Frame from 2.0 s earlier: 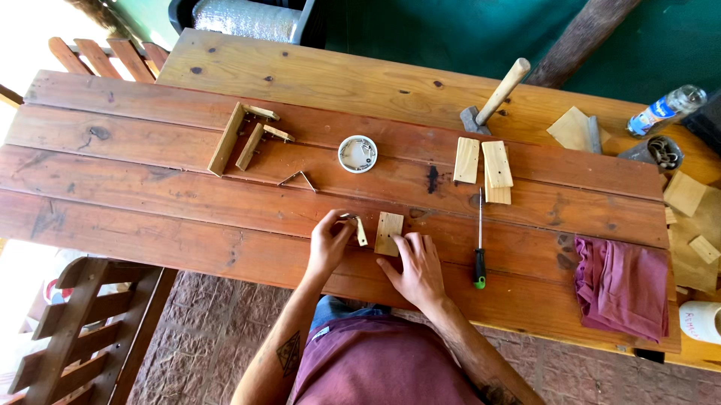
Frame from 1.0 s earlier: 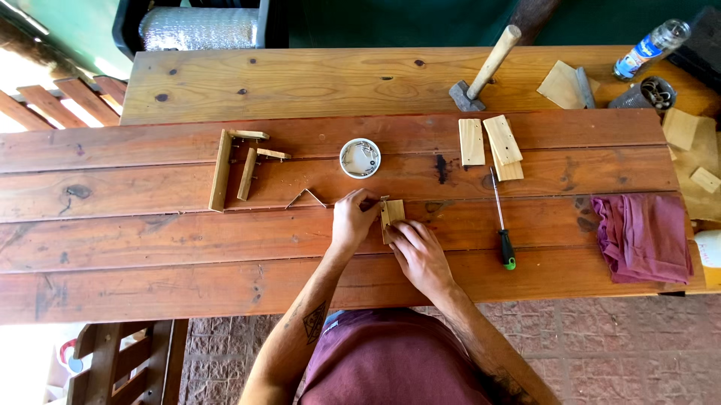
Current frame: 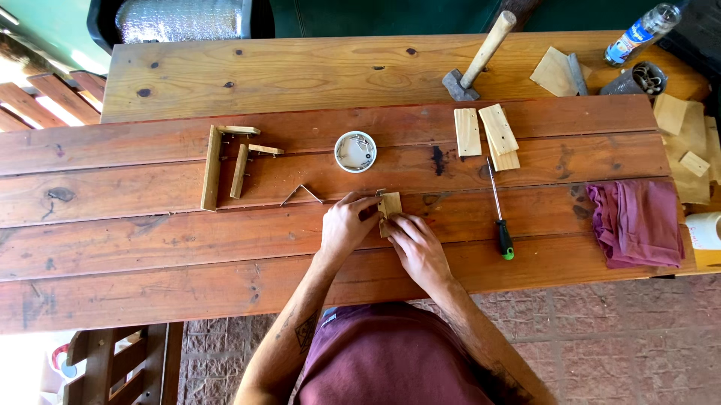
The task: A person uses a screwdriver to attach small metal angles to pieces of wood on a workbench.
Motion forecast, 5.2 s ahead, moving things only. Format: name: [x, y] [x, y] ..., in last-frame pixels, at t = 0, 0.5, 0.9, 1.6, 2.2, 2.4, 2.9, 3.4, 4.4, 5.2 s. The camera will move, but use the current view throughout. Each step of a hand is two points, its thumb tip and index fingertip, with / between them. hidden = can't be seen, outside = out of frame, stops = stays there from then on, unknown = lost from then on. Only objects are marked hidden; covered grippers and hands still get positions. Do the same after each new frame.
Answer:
green and black screwdriver: [501, 223] [501, 223] [501, 223] [501, 223] [501, 223] [501, 223] [501, 223] [501, 223] [476, 188] [403, 191]
small screw: hidden hidden hidden hidden [373, 130] [389, 163] [377, 206] stops
right hand: [389, 236]/[383, 227] [391, 238]/[382, 230] [384, 168]/[381, 167] [363, 146]/[358, 141] [376, 131]/[372, 126] [392, 163]/[390, 157] [383, 207]/[381, 210] [385, 219]/[380, 211] [485, 195]/[509, 160] [416, 197]/[419, 166]

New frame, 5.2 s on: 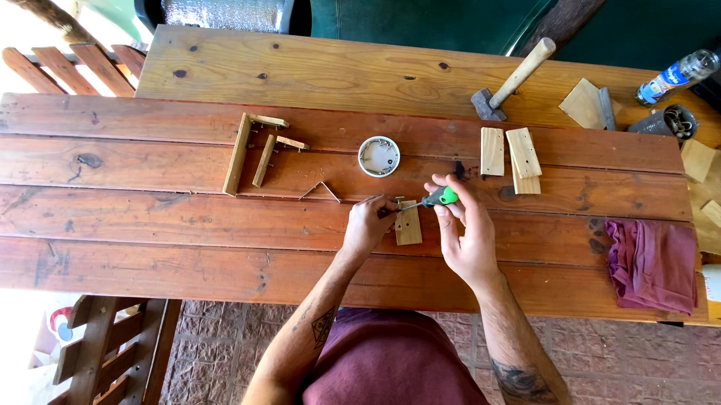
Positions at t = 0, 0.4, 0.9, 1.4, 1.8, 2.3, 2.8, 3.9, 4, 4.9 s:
green and black screwdriver: [429, 200] [426, 202] [419, 203] [410, 208] [420, 198] [422, 193] [411, 191] [402, 194] [403, 192] hidden
right hand: [441, 208]/[449, 177] [438, 209]/[443, 177] [415, 207]/[423, 187] [407, 213]/[409, 195] [415, 205]/[423, 185] [418, 200]/[426, 182] [413, 199]/[411, 183] [396, 205]/[397, 190] [399, 201]/[398, 189] [412, 204]/[423, 211]

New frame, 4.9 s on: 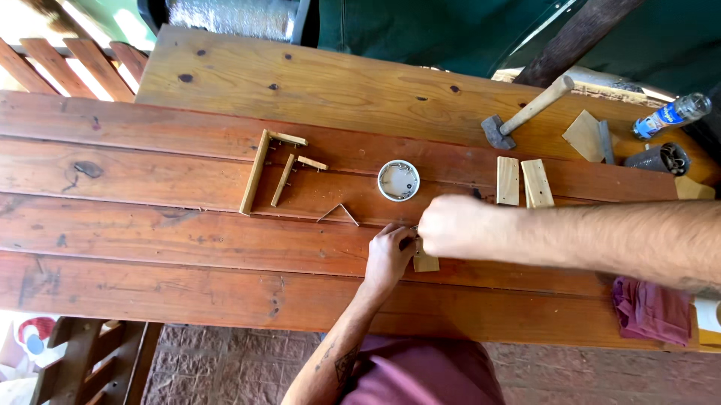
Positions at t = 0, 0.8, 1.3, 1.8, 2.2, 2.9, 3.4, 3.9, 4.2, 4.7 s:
green and black screwdriver: hidden hidden hidden hidden [576, 253] hidden hidden hidden [537, 289] [537, 289]
right hand: [438, 235]/[450, 242] [466, 241]/[448, 236] [445, 243]/[458, 251] [456, 242]/[457, 244] [512, 240]/[509, 237] [439, 179]/[435, 181] [406, 168]/[411, 166] [421, 167]/[426, 166] [407, 171]/[409, 170] [427, 195]/[428, 192]

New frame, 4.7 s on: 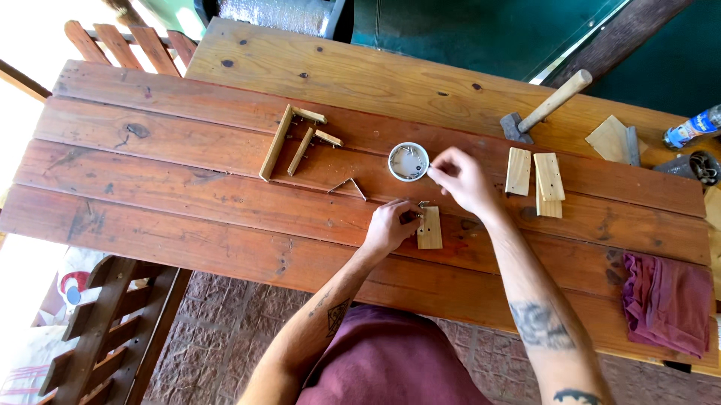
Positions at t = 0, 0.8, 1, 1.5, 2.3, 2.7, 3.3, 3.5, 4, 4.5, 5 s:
green and black screwdriver: [488, 199] [488, 199] [488, 199] [488, 199] [503, 199] [543, 173] [499, 154] [507, 135] [493, 130] [495, 145] [485, 145]
small screw: [428, 170] [420, 231] stops
left hand: [419, 218]/[422, 209] [420, 220]/[420, 211] [420, 220]/[422, 211] [421, 227]/[423, 221] stops
right hand: [431, 171]/[432, 169] [425, 234]/[423, 230] [427, 231]/[425, 229] [428, 228]/[427, 225] [494, 229]/[504, 211] [522, 192]/[550, 165] [463, 205]/[478, 181] [448, 215]/[462, 195] [449, 216]/[451, 200] [459, 214]/[474, 197] [460, 211]/[464, 194]

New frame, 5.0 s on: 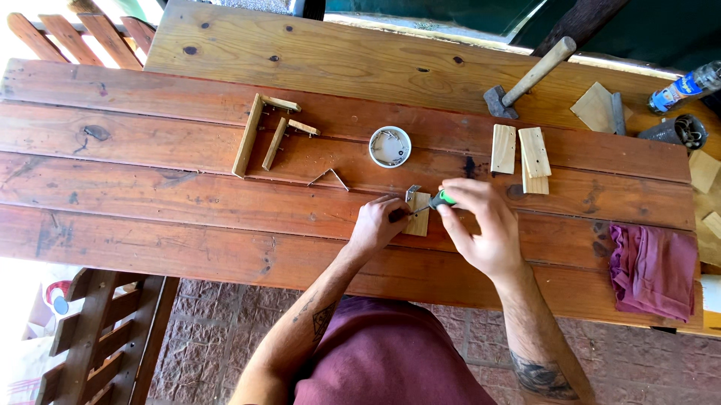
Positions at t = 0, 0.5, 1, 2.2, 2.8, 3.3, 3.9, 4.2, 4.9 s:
green and black screwdriver: [437, 201] [437, 205] [437, 206] [447, 208] [448, 192] [445, 168] [453, 151] [501, 176] [548, 204]
left hand: [408, 217]/[409, 212] [409, 217]/[408, 212] [409, 218]/[409, 212] [409, 218]/[410, 212] [408, 221]/[412, 209] [409, 225]/[412, 204] [410, 224]/[414, 204] [409, 229]/[411, 214] [386, 238]/[390, 202]
right hand: [444, 202]/[447, 184] [434, 210]/[449, 196] [438, 212]/[456, 198] [444, 216]/[458, 205] [440, 209]/[444, 186] [442, 217]/[436, 194] [441, 204]/[460, 184] [492, 207]/[516, 186] [518, 220]/[527, 210]

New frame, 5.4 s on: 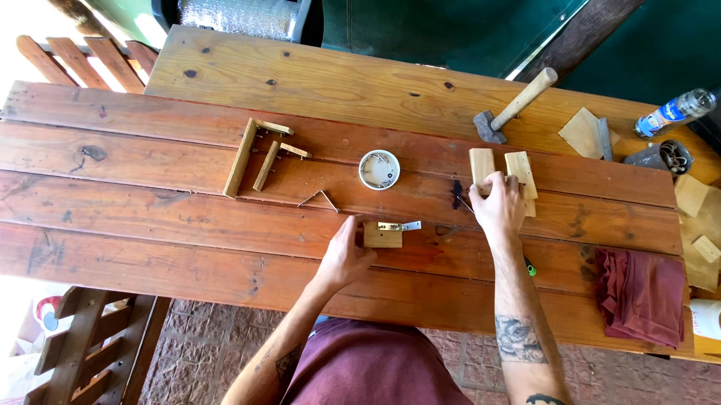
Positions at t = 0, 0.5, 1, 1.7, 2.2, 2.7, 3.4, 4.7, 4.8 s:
metal angle bracket: [398, 226] [380, 214] [383, 219] [381, 218] [386, 221] stops
short wooden block: [382, 235] [363, 217] [375, 217] [375, 218] [376, 211] [384, 206] stops
longer wooden slat: [482, 170] [408, 235] [399, 233] [396, 234] [386, 244] stops
left hand: [370, 256]/[372, 220] [352, 231]/[359, 197] [370, 233]/[381, 202] [369, 238]/[376, 192] [378, 248]/[385, 233] [377, 245]/[390, 233] [375, 251]/[387, 234] [387, 239]/[383, 221] [387, 239]/[384, 221]
right hand: [474, 186]/[486, 185] [420, 251]/[415, 227] [412, 251]/[398, 228] [408, 252]/[402, 236] [385, 272]/[390, 248] [386, 268]/[389, 249] [412, 190]/[412, 189] [398, 229]/[396, 222] [392, 228]/[394, 221]

